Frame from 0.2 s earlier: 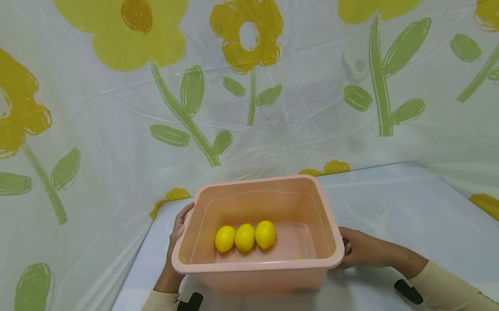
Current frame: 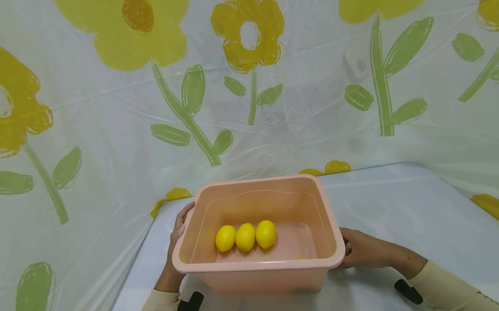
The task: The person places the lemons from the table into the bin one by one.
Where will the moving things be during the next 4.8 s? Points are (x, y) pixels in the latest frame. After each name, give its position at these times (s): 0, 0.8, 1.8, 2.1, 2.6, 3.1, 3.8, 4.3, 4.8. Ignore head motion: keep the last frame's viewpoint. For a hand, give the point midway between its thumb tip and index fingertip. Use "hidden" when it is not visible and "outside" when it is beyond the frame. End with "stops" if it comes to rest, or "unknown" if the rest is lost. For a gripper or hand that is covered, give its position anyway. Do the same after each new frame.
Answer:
yellow lemon: hidden (347, 254) (356, 234) (359, 230) (363, 225) (357, 212) (319, 198) (291, 188) (260, 189)
right hand: (326, 251) (332, 250) (350, 234) (354, 230) (357, 226) (351, 215) (313, 203) (284, 192) (254, 195)

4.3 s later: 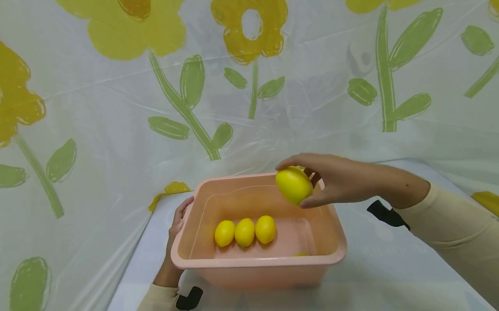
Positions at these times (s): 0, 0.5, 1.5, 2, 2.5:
yellow lemon: (294, 185) (261, 185) (237, 210) (243, 218) (248, 224)
right hand: (286, 189) (255, 191) (232, 218) (239, 226) (246, 229)

